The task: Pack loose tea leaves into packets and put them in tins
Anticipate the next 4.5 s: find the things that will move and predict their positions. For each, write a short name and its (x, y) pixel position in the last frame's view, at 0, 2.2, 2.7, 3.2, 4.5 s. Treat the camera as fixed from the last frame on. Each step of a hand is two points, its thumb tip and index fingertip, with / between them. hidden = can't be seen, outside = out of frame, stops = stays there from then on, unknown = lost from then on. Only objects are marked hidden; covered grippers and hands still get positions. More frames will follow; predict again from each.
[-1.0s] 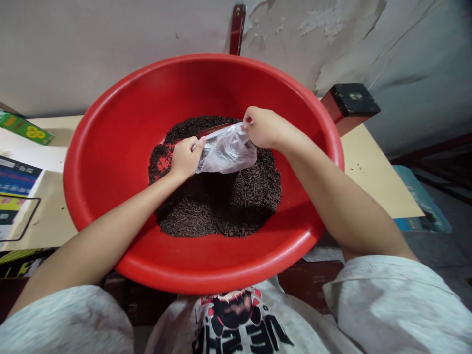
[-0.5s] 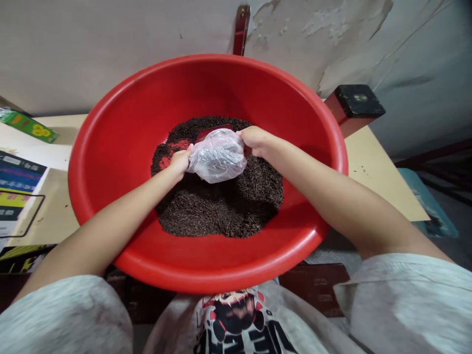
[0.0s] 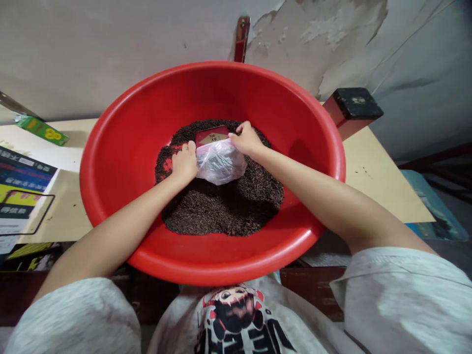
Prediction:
clear plastic bag: (220, 162) (222, 128) (220, 128) (212, 133) (222, 142)
red tea tin with Chinese lettering: (213, 139) (227, 174) (225, 169) (214, 164) hidden
left hand: (195, 162)/(195, 152) (193, 137)/(199, 149) (188, 132)/(196, 142) (179, 136)/(179, 136) (197, 131)/(205, 142)

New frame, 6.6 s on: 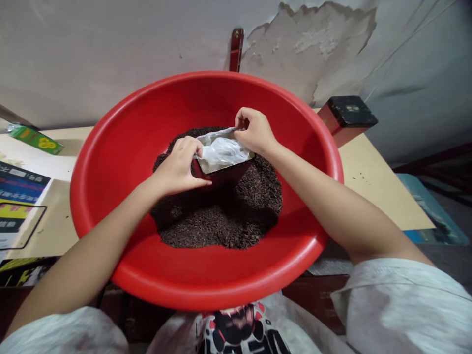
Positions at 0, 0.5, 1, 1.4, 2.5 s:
clear plastic bag: (223, 149) (214, 136) (207, 132) (206, 140) (212, 148)
red tea tin with Chinese lettering: (226, 169) (217, 163) (213, 161) (214, 165) (219, 159)
left hand: (209, 184)/(203, 160) (205, 167)/(195, 145) (195, 151)/(186, 151) (196, 162)/(193, 170) (232, 186)/(235, 173)
right hand: (235, 134)/(233, 131) (235, 152)/(236, 136) (237, 145)/(238, 144) (236, 151)/(235, 150) (232, 136)/(219, 133)

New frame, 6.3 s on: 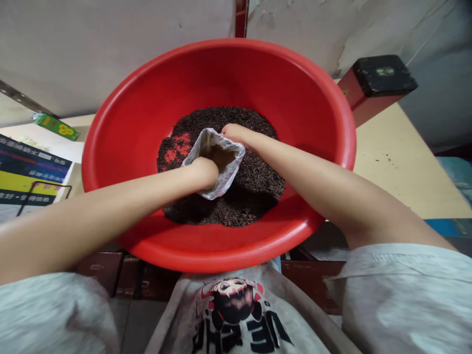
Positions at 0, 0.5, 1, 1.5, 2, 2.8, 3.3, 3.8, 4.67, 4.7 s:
clear plastic bag: (216, 157) (216, 159) (212, 161) (221, 108) (224, 131) (218, 138) (211, 136) (227, 120) (216, 142) (216, 143)
red tea tin with Chinese lettering: (218, 163) (220, 164) (216, 164) (221, 115) (225, 137) (218, 135) (213, 130) (233, 106) (221, 126) (220, 127)
loose dark tea leaves: (235, 197) (235, 197) (235, 197) (235, 197) (235, 197) (235, 197) (235, 197) (214, 177) stops
left hand: (220, 174)/(222, 174) (229, 192)/(238, 182) (224, 162)/(230, 173) (198, 133)/(205, 125) (212, 131)/(206, 136) (199, 135)/(208, 119) (189, 136)/(197, 122) (202, 150)/(195, 140) (215, 192)/(209, 175) (211, 198)/(206, 182)
right hand: (218, 139)/(221, 142) (218, 138)/(222, 144) (234, 157)/(231, 156) (255, 105)/(245, 108) (239, 112)/(234, 107) (226, 135)/(220, 111) (228, 148)/(233, 131) (249, 116)/(246, 98) (235, 142)/(234, 122) (234, 144)/(232, 124)

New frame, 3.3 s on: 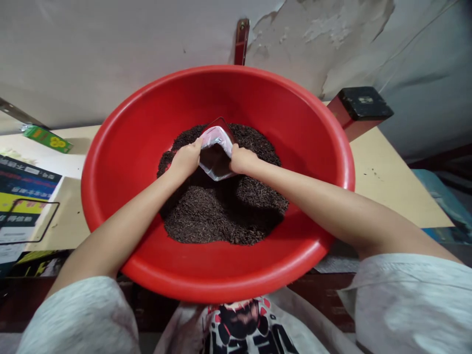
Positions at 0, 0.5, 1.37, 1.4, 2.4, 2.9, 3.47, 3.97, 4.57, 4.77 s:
clear plastic bag: (216, 152) (231, 138) (221, 158) (220, 159) (211, 167) (210, 166) (210, 166) (210, 166) (220, 148) (215, 157)
red tea tin with Chinese lettering: (218, 148) (237, 125) (226, 143) (225, 144) (215, 152) (215, 150) (216, 150) (216, 150) (225, 141) (221, 143)
left hand: (195, 153)/(202, 139) (206, 165)/(198, 155) (222, 208)/(214, 191) (218, 215)/(211, 198) (219, 226)/(222, 224) (198, 227)/(181, 221) (221, 210)/(209, 216) unknown
right hand: (233, 165)/(236, 148) (253, 136)/(249, 119) (240, 159)/(237, 140) (239, 161)/(236, 142) (229, 171)/(223, 150) (229, 169)/(223, 150) (230, 170)/(224, 149) (231, 168)/(224, 147) (242, 149)/(239, 135) (239, 157)/(235, 139)

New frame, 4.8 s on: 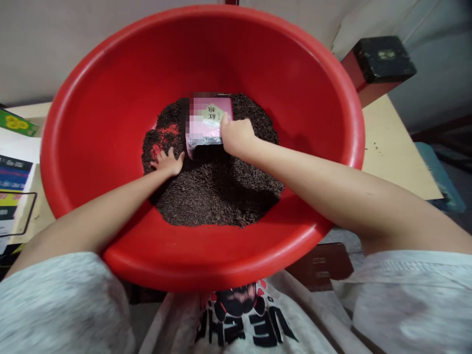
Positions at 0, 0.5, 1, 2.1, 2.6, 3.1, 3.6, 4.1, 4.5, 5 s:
left hand: (184, 153)/(172, 147) (217, 181)/(204, 170) (212, 177)/(222, 183) (226, 173)/(236, 173) (232, 223)/(247, 206) (222, 167)/(235, 156) (235, 218)/(244, 206) unknown
right hand: (231, 134)/(227, 111) (230, 143)/(222, 118) (230, 142)/(225, 117) (237, 132)/(229, 110) (237, 139)/(230, 110) (235, 139)/(229, 109) (238, 144)/(228, 112) stops

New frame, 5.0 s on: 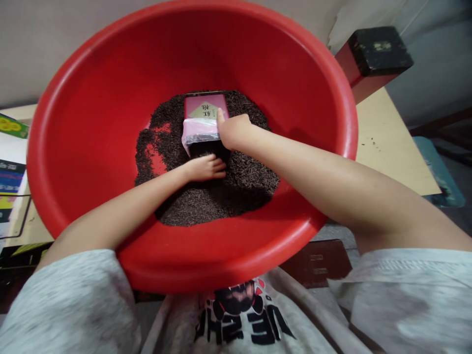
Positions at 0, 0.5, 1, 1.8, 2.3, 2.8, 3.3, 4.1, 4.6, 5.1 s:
clear plastic bag: (201, 132) (201, 132) (199, 133) (201, 132) (200, 132) (200, 132) (199, 132) (215, 92) (214, 80) (214, 75)
red tea tin with Chinese lettering: (205, 114) (204, 114) (204, 114) (204, 114) (205, 113) (204, 114) (204, 115) (215, 115) (212, 105) (216, 91)
loose dark tea leaves: (209, 188) (207, 174) (206, 168) (207, 173) (207, 187) (197, 174) (206, 166) stops
left hand: (214, 171)/(221, 172) (230, 214)/(236, 205) (221, 197)/(230, 194) (225, 214)/(237, 206) (215, 174)/(224, 178) (232, 185)/(236, 171) (215, 192)/(227, 190) (233, 98)/(228, 97) (154, 92)/(165, 106) (182, 143)/(169, 138)
right hand: (228, 144)/(219, 108) (230, 143)/(219, 108) (228, 146)/(218, 111) (230, 148)/(218, 110) (228, 147)/(219, 109) (230, 148)/(219, 108) (226, 146)/(218, 111) (237, 90)/(232, 95) (234, 93)/(220, 101) (238, 98)/(226, 105)

